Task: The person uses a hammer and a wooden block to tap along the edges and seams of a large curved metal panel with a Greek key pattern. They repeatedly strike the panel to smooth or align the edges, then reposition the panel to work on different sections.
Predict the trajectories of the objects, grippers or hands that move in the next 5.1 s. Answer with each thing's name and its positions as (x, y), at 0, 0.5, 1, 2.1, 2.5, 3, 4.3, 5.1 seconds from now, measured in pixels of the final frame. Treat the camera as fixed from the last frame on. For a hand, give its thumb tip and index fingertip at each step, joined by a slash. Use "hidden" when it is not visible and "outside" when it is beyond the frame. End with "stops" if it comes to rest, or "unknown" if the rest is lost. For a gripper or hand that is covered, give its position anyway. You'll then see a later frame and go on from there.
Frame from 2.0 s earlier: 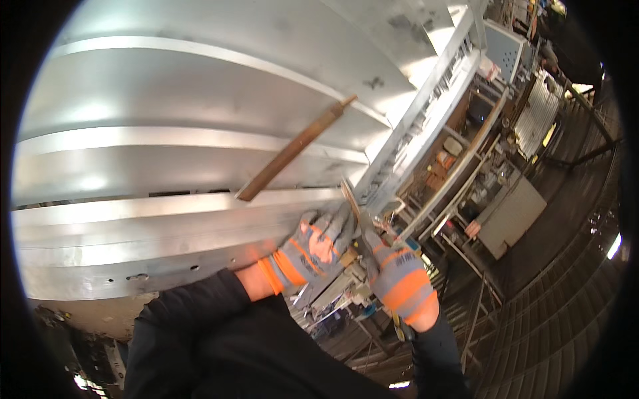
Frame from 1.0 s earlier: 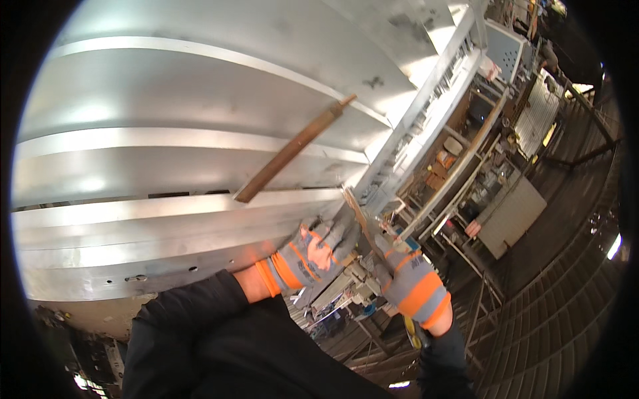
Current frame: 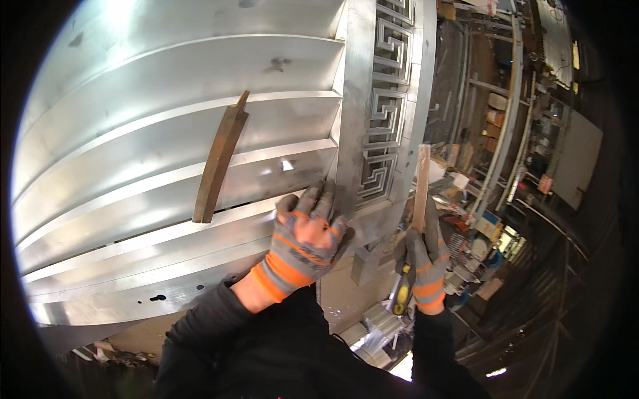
flat metal file with black and yellow handle: (417, 227) (370, 224) (377, 223) (389, 252) stops
left hand: (330, 235)/(334, 217) (347, 274)/(364, 258) (353, 270)/(371, 254) (357, 249)/(361, 226) (352, 252)/(360, 224) (352, 251)/(359, 221) (352, 255)/(361, 228) (348, 254)/(349, 229)
right hand: (416, 238)/(417, 217) (349, 242)/(346, 235) (375, 245)/(377, 216) (379, 271)/(373, 238) (384, 268)/(373, 230) (388, 262)/(378, 236) (388, 261)/(380, 229) (384, 262)/(380, 235)

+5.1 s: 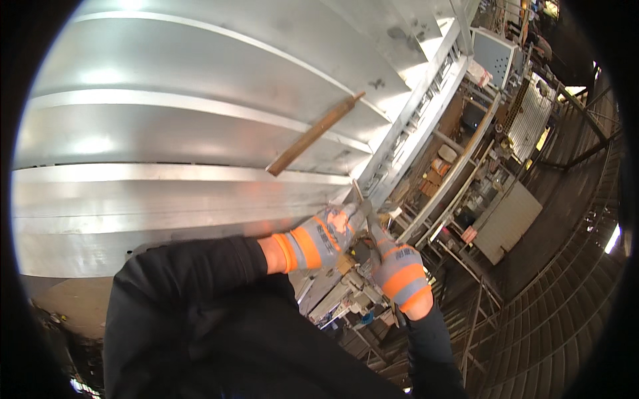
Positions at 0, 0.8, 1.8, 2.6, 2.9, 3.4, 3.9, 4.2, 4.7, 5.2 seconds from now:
flat metal file with black and yellow handle: (373, 243) (375, 247) (362, 216) (361, 221) (369, 236) (369, 232) (371, 236) (370, 239) (369, 234) (373, 234)
left hand: (335, 238)/(341, 218) (329, 244)/(336, 224) (316, 261)/(322, 255) (341, 250)/(360, 236) (337, 242)/(357, 223) (344, 239)/(358, 212) (344, 231)/(357, 204) (341, 236)/(355, 207) (348, 233)/(362, 204) (349, 228)/(360, 206)
right hand: (370, 248)/(372, 226) (372, 251)/(372, 233) (356, 222)/(346, 223) (352, 230)/(353, 219) (370, 253)/(376, 228) (374, 252)/(374, 237) (375, 252)/(369, 223) (376, 254)/(371, 222) (370, 249)/(370, 225) (376, 244)/(371, 220)

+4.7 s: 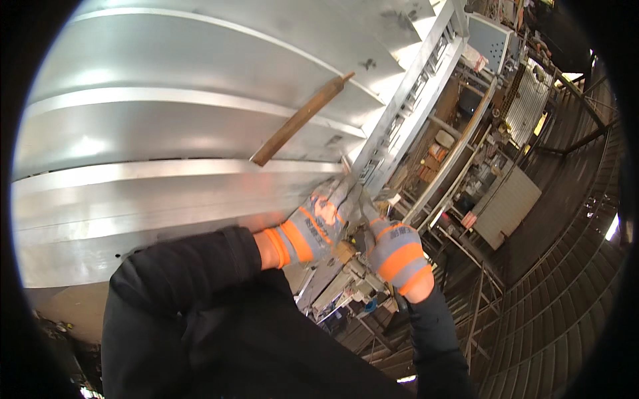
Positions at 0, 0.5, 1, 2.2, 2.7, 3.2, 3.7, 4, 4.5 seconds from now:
flat metal file with black and yellow handle: (366, 223) (371, 224) (380, 224) (381, 232) (368, 232) (394, 241) (365, 211) (367, 212) (370, 216)
left hand: (345, 223)/(358, 192) (346, 218)/(356, 194) (343, 225)/(350, 203) (329, 237)/(344, 222) (331, 236)/(344, 221) (340, 206)/(345, 194) (297, 264)/(304, 254) (292, 273)/(296, 262) (331, 242)/(354, 223)
right hand: (369, 239)/(367, 214) (375, 234)/(368, 209) (376, 232)/(371, 210) (373, 233)/(372, 215) (369, 241)/(364, 216) (387, 248)/(393, 224) (356, 211)/(357, 202) (361, 213)/(347, 215) (363, 221)/(367, 204)

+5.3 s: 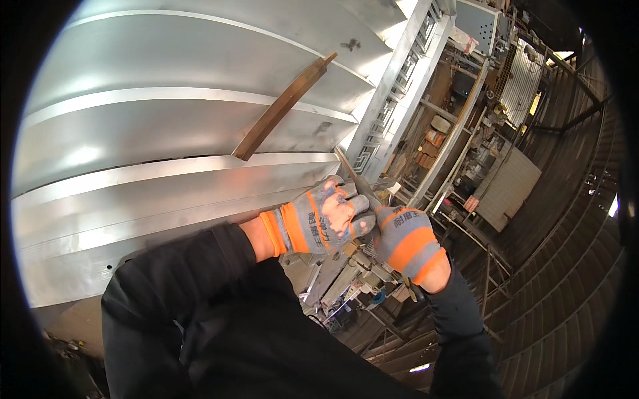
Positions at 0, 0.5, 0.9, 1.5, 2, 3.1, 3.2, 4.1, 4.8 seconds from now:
flat metal file with black and yellow handle: (378, 210) (373, 214) (380, 220) (382, 214) (384, 214) (384, 210) (389, 216) (385, 209) (374, 194)
left hand: (339, 205)/(346, 213) (342, 245)/(349, 240) (343, 242)/(350, 241) (339, 240)/(352, 233) (339, 239)/(347, 234) (343, 238)/(341, 231) (341, 232)/(339, 225) (343, 242)/(349, 237) (324, 229)/(333, 220)
right hand: (375, 230)/(379, 220) (367, 224)/(366, 197) (373, 227)/(369, 207) (381, 224)/(376, 207) (379, 219)/(378, 201) (376, 214)/(373, 193) (377, 215)/(377, 199) (378, 214)/(378, 203) (371, 193)/(374, 187)

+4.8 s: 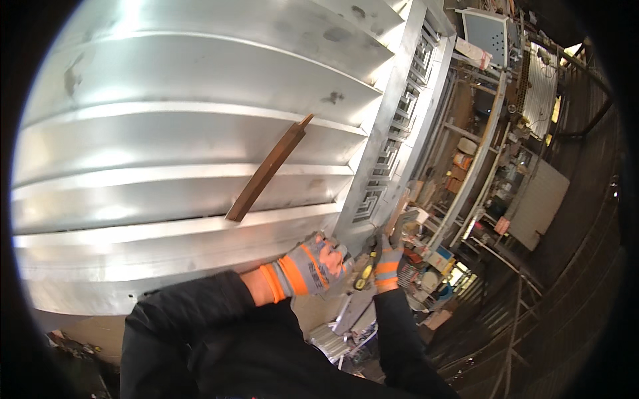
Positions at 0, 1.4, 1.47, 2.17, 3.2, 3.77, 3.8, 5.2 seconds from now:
flat metal file with black and yellow handle: (386, 233) (368, 224) (367, 220) (343, 298) (366, 276) (359, 277) (359, 277) (326, 297)
left hand: (332, 271)/(341, 263) (281, 284)/(291, 270) (280, 279)/(289, 265) (347, 269)/(350, 266) (346, 228)/(353, 243) (337, 230)/(346, 245) (336, 230)/(346, 246) (339, 223)/(346, 243)
right hand: (384, 234)/(387, 227) (362, 224)/(382, 217) (357, 218)/(381, 211) (337, 335)/(334, 320) (381, 328)/(379, 298) (376, 330)/(378, 300) (377, 330)/(379, 301) (261, 330)/(260, 319)

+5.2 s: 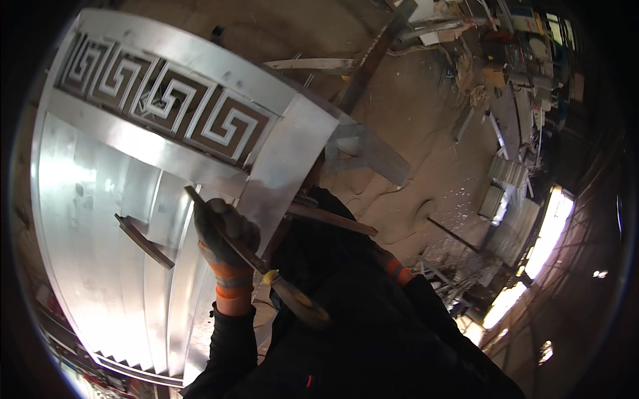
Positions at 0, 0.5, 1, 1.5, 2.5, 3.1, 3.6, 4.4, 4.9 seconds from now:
flat metal file with black and yellow handle: (254, 261) (356, 290) (383, 290) (324, 246) (307, 217) (324, 224) (270, 250) (242, 227) (237, 227)
left hand: (195, 205)/(222, 203) (297, 263)/(331, 252) (352, 284)/(372, 266) (271, 189)/(309, 193) (245, 174)/(280, 173) (278, 185)/(303, 186) (216, 211)/(247, 203) (198, 197)/(231, 193) (197, 196)/(229, 191)
right hand: (368, 254)/(365, 242) (330, 230)/(322, 218) (326, 224)/(314, 207) (314, 210)/(304, 189) (355, 207)/(343, 181) (351, 274)/(340, 247) (324, 298)/(282, 262) (319, 294)/(312, 278) (311, 281)/(317, 292)

